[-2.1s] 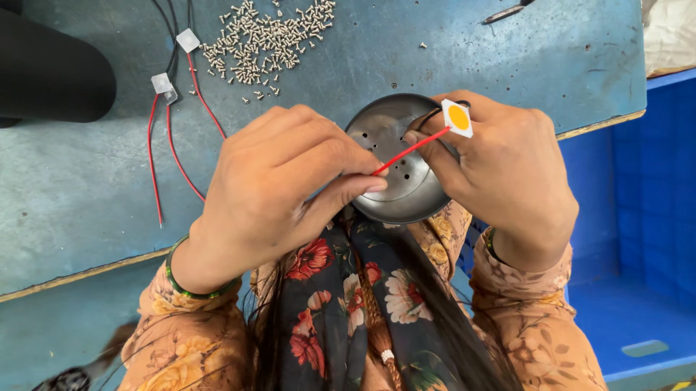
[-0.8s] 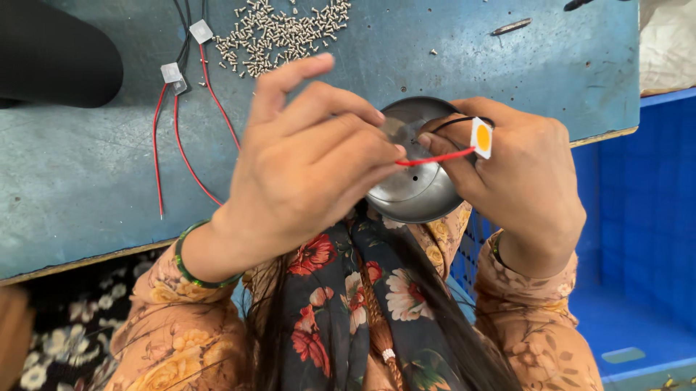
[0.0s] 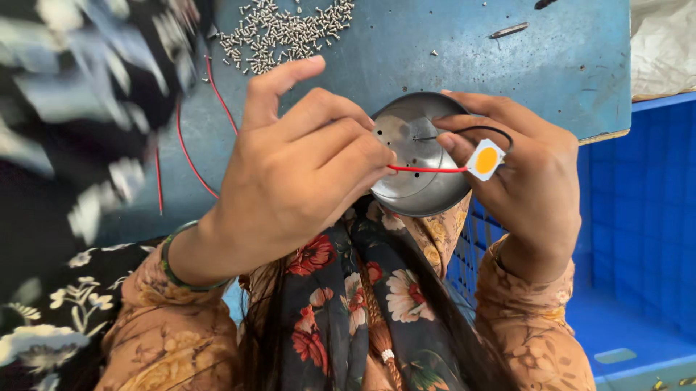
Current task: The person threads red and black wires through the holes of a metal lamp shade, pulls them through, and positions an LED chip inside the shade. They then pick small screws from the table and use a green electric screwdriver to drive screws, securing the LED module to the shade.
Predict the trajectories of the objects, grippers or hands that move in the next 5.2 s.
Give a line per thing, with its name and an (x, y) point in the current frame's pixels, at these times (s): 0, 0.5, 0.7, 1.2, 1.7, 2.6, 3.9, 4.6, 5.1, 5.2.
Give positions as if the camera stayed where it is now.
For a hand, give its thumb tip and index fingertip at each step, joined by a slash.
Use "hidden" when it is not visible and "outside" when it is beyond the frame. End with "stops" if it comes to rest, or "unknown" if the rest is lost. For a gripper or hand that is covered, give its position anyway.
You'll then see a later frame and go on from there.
black cylindrical metal lamp shade: (422, 154) (486, 133) (464, 138) (435, 141) (496, 75) (455, 132) (455, 118) (482, 85) (501, 102) (503, 104)
LED chip with red and black wires: (485, 160) (541, 155) (518, 163) (506, 166) (548, 119) (510, 150) (508, 135) (528, 91) (545, 122) (539, 126)
left hand: (376, 168)/(372, 156) (420, 152)/(419, 129) (405, 159)/(399, 138) (390, 179)/(387, 159) (430, 152)/(429, 128) (412, 169)/(407, 155) (393, 129)/(399, 128) (437, 109)/(432, 107) (454, 127)/(466, 113) (456, 129)/(462, 120)
right hand: (442, 134)/(446, 120) (498, 134)/(505, 103) (489, 139)/(490, 108) (444, 129)/(459, 108) (473, 87)/(491, 73) (452, 123)/(466, 108) (453, 112)/(466, 96) (476, 79)/(488, 67) (486, 98)/(495, 82) (483, 104)/(492, 88)

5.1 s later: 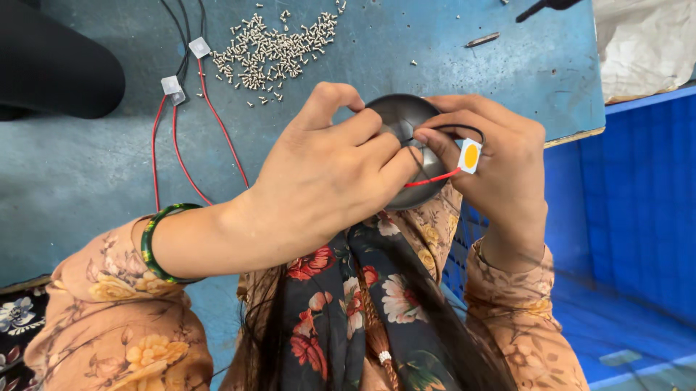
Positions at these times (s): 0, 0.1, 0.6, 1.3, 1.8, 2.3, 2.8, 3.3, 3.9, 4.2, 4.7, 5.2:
black cylindrical metal lamp shade: (402, 150) (402, 153) (402, 157) (404, 167) (390, 138) stops
LED chip with red and black wires: (470, 156) (464, 161) (470, 170) (470, 184) (433, 183) (434, 185) (437, 174) (454, 166) (458, 160) (463, 155) (488, 133) (542, 55)
left hand: (381, 167)/(388, 154) (383, 168)/(385, 160) (387, 180)/(386, 178) (382, 167)/(386, 155) (346, 144)/(346, 137) (358, 146)/(366, 135) (362, 145)/(371, 131) (350, 144)/(370, 121) (358, 142)/(371, 120) (361, 136)/(374, 114) (387, 118)/(401, 96) (454, 51)/(453, 39)
right hand: (420, 132)/(426, 117) (417, 138)/(422, 123) (417, 143)/(427, 128) (442, 176)/(441, 153) (442, 170)/(428, 145) (425, 155)/(428, 145) (422, 159)/(425, 137) (433, 158)/(436, 139) (440, 155)/(440, 136) (447, 155)/(445, 130) (454, 132)/(464, 114) (498, 63)/(502, 45)

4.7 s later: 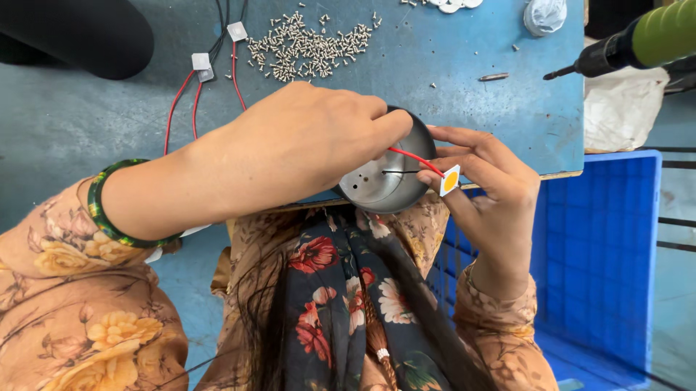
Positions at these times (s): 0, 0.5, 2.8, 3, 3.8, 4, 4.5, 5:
LED chip with red and black wires: (449, 180) (503, 117) (433, 137) (443, 135) (490, 132) (485, 142) (440, 144) (436, 168)
left hand: (361, 152)/(376, 135) (430, 100)/(430, 89) (379, 118)/(372, 105) (389, 115)/(382, 100) (430, 110)/(412, 99) (428, 124)/(414, 111) (360, 134)/(365, 111) (362, 124)/(381, 114)
right hand: (421, 173)/(431, 158) (467, 117)/(472, 102) unknown

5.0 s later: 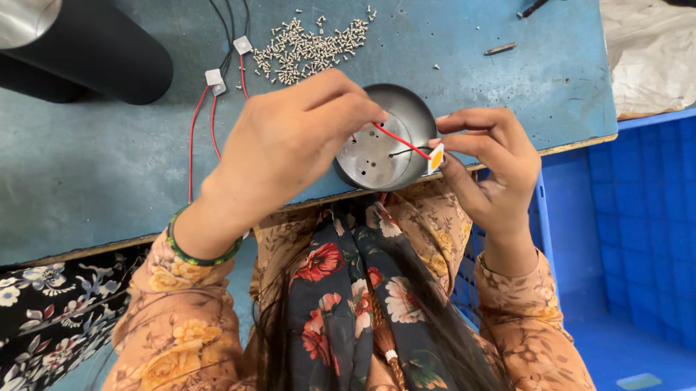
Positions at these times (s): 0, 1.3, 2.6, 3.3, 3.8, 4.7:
LED chip with red and black wires: (436, 159) (458, 179) (464, 186) (438, 163) (440, 163) (448, 168)
left hand: (359, 126)/(374, 114) (372, 152)/(383, 142) (380, 166)/(388, 146) (384, 125)/(389, 113) (390, 140)/(395, 127) (379, 132)/(381, 130)
right hand: (433, 152)/(438, 139) (453, 170)/(464, 161) (463, 171)/(474, 166) (437, 158)/(442, 148) (439, 154)/(441, 144) (448, 146)/(453, 135)

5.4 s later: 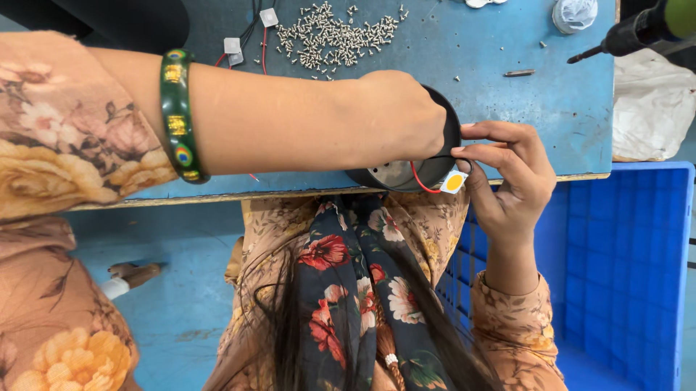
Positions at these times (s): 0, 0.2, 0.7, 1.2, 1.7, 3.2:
black cylindrical metal lamp shade: (405, 143) (405, 143) (405, 143) (405, 143) (405, 143) (434, 125)
LED chip with red and black wires: (454, 181) (450, 184) (449, 179) (453, 155) (475, 144) (485, 144)
left hand: (384, 139)/(390, 138) (384, 140)/(390, 139) (384, 138)/(393, 137) (391, 122)/(398, 115) (394, 106)/(400, 98) (408, 116)/(425, 67)
right hand: (453, 156)/(460, 146) (452, 159)/(459, 150) (453, 155)/(460, 146) (458, 148)/(465, 139) (473, 145)/(480, 135) (398, 174)/(479, 91)

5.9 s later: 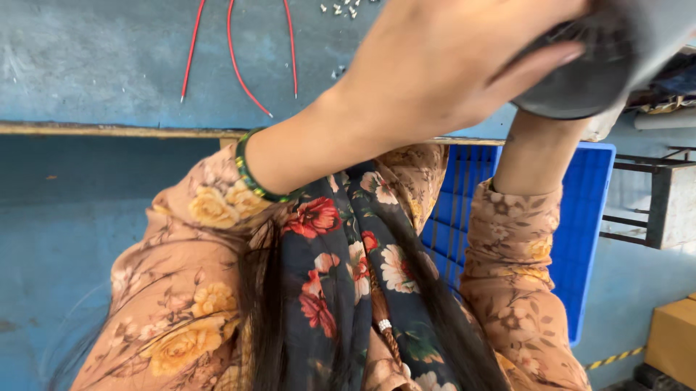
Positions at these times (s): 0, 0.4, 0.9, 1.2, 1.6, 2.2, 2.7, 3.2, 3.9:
black cylindrical metal lamp shade: (576, 60) (461, 64) (413, 95) (412, 97) (396, 104) (387, 102) (385, 100) (399, 99) (403, 99)
LED chip with red and black wires: hidden (478, 139) (454, 146) (470, 123) (442, 141) (419, 151) (438, 133) (427, 133) (428, 132)
right hand: (646, 29)/outside (426, 132)/(539, 38) (376, 152)/(469, 69) (377, 153)/(465, 73) (355, 154)/(418, 87) (346, 149)/(434, 79) (347, 155)/(389, 98) (363, 155)/(441, 81) (367, 155)/(446, 78)

